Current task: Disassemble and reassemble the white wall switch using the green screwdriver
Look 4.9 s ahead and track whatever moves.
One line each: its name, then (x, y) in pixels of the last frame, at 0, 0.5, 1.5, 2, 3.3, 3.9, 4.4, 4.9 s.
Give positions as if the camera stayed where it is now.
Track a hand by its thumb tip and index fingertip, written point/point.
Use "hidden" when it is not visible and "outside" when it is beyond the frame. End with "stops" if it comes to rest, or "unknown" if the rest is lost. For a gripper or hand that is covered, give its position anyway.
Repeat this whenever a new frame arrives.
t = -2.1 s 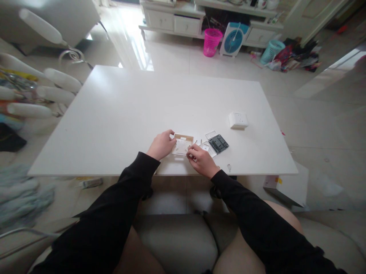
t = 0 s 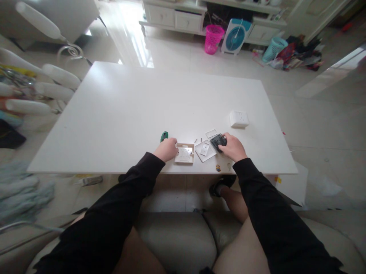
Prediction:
dark grey switch module: (218, 142) (210, 132) (190, 138) (191, 137) (184, 147) (186, 149) stops
left hand: (175, 148)/(177, 146) (178, 149)/(181, 145) (186, 133)/(182, 137) (190, 138)/(183, 136) (181, 157)/(183, 143) (182, 158)/(185, 147) stops
right hand: (221, 145)/(220, 138) (217, 129)/(210, 130) (192, 139)/(191, 137) (193, 138)/(195, 137) (200, 141)/(199, 137) (203, 139)/(202, 137) (193, 152)/(193, 143) (191, 159)/(187, 146)

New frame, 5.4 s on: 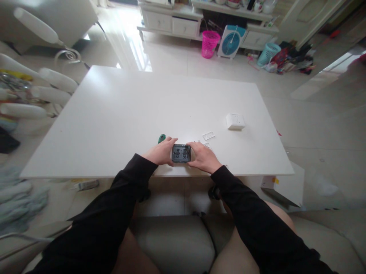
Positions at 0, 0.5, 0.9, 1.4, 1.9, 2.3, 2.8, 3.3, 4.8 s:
dark grey switch module: (181, 153) (180, 153) (179, 151) (184, 137) (193, 129) (180, 150) (181, 153) stops
left hand: (173, 165)/(179, 141) (171, 166)/(177, 146) (172, 164)/(177, 142) (174, 147)/(177, 125) (166, 139)/(171, 138) (171, 141)/(174, 140) (178, 163)/(181, 147) stops
right hand: (189, 162)/(185, 147) (189, 162)/(185, 146) (187, 159)/(185, 143) (190, 149)/(193, 134) (195, 141)/(206, 130) (188, 159)/(189, 146) (190, 162)/(187, 148) stops

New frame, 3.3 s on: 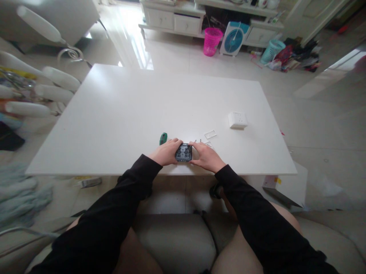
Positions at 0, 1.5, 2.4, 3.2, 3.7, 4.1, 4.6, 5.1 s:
green screwdriver: (163, 139) (163, 139) (164, 137) (224, 120) (208, 129) (212, 126) (224, 123) (225, 123)
small metal screw: hidden (195, 141) (195, 141) (195, 141) (195, 141) (195, 142) (195, 139) (186, 143)
left hand: (179, 162)/(183, 149) (178, 163)/(183, 146) (163, 145)/(161, 145) (185, 129)/(189, 122) (183, 131)/(186, 127) (180, 133)/(185, 129) (184, 141)/(187, 139) (189, 144)/(191, 144)
right hand: (191, 161)/(187, 146) (190, 160)/(187, 146) (200, 145)/(198, 142) (221, 121)/(223, 117) (203, 132)/(207, 127) (208, 129)/(212, 123) (221, 123)/(227, 114) (223, 124)/(228, 118)

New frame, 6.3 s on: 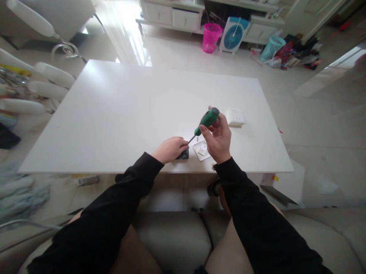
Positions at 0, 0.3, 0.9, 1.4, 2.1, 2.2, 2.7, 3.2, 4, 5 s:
green screwdriver: (205, 122) (204, 124) (201, 126) (200, 127) (199, 126) (199, 126) (206, 126) (202, 128) (194, 130) (193, 131)
left hand: (189, 146)/(185, 152) (180, 147)/(186, 146) (181, 162)/(186, 143) (182, 158)/(185, 147) (181, 158)/(186, 145) (182, 158)/(186, 145) (184, 157)/(186, 145) (181, 156)/(186, 145) (180, 160)/(188, 145) (184, 161)/(186, 149)
right hand: (200, 127)/(209, 107) (198, 129)/(204, 109) (195, 132)/(201, 113) (194, 133)/(199, 115) (193, 133)/(198, 115) (193, 133)/(199, 115) (199, 133)/(207, 115) (195, 135)/(201, 117) (189, 137)/(191, 120) (189, 138)/(190, 121)

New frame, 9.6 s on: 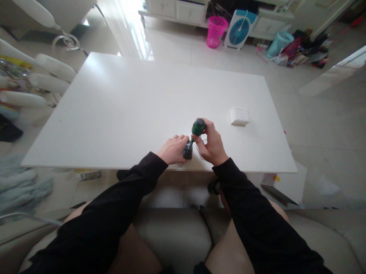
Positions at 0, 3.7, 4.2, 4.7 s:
green screwdriver: (198, 129) (189, 125) (182, 125) (187, 125)
left hand: (186, 159)/(190, 144) (194, 157)/(200, 139) (194, 158)/(196, 141) (192, 158)/(195, 144)
right hand: (194, 137)/(194, 119) (184, 133)/(187, 116) (179, 134)/(181, 116) (184, 134)/(186, 118)

